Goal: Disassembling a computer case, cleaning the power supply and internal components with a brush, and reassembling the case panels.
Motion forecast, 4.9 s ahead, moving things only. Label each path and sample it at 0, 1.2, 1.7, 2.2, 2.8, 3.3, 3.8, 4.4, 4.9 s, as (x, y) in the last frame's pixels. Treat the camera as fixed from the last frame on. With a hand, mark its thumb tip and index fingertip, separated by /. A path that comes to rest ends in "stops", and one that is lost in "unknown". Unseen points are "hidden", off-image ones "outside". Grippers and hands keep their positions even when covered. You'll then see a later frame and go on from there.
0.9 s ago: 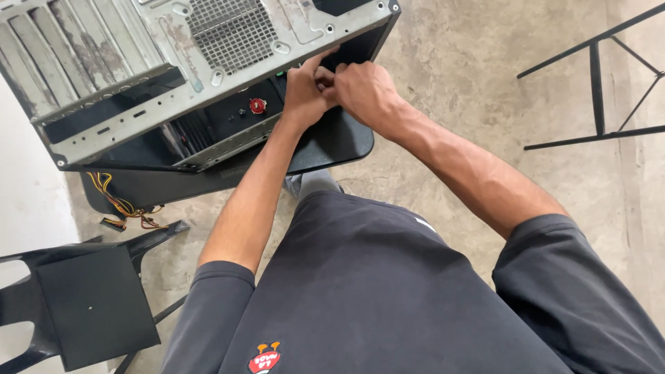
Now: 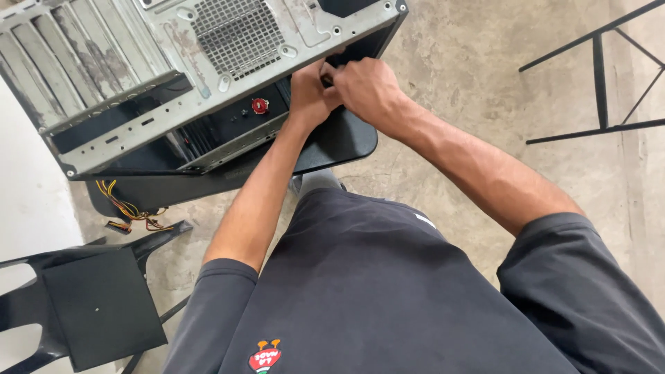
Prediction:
yellow-handled screwdriver with black collar: hidden hidden hidden (328, 85) (342, 84) (337, 83) (318, 104) (289, 126) (294, 131)
left hand: (348, 82)/(343, 56) (354, 91)/(348, 46) (343, 87)/(340, 40) (340, 89)/(344, 41) (357, 98)/(350, 69) (350, 92)/(339, 77) (315, 122)/(312, 103) (298, 135)/(295, 121) (291, 133)/(285, 133)
right hand: (348, 83)/(349, 82) (356, 87)/(352, 88) (345, 86)/(328, 75) (350, 86)/(341, 83) (366, 111)/(365, 108) (341, 107)/(348, 109) (335, 100)/(343, 105) (336, 101)/(342, 105) (341, 107)/(341, 102)

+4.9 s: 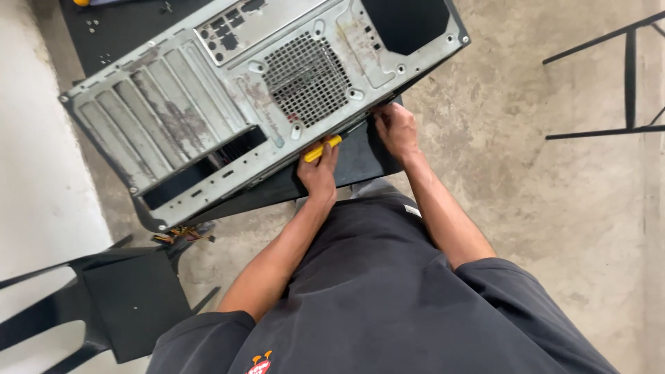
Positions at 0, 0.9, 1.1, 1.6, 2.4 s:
yellow-handled screwdriver with black collar: (330, 144) (341, 137) (341, 136) (344, 153) (347, 222)
left hand: (328, 146)/(322, 146) (338, 138)/(330, 138) (336, 138)/(329, 138) (338, 152)/(333, 154) (342, 226)/(339, 226)
right hand: (375, 116)/(375, 111) (371, 116)/(370, 111) (369, 115)/(369, 110) (388, 136)/(390, 134) outside

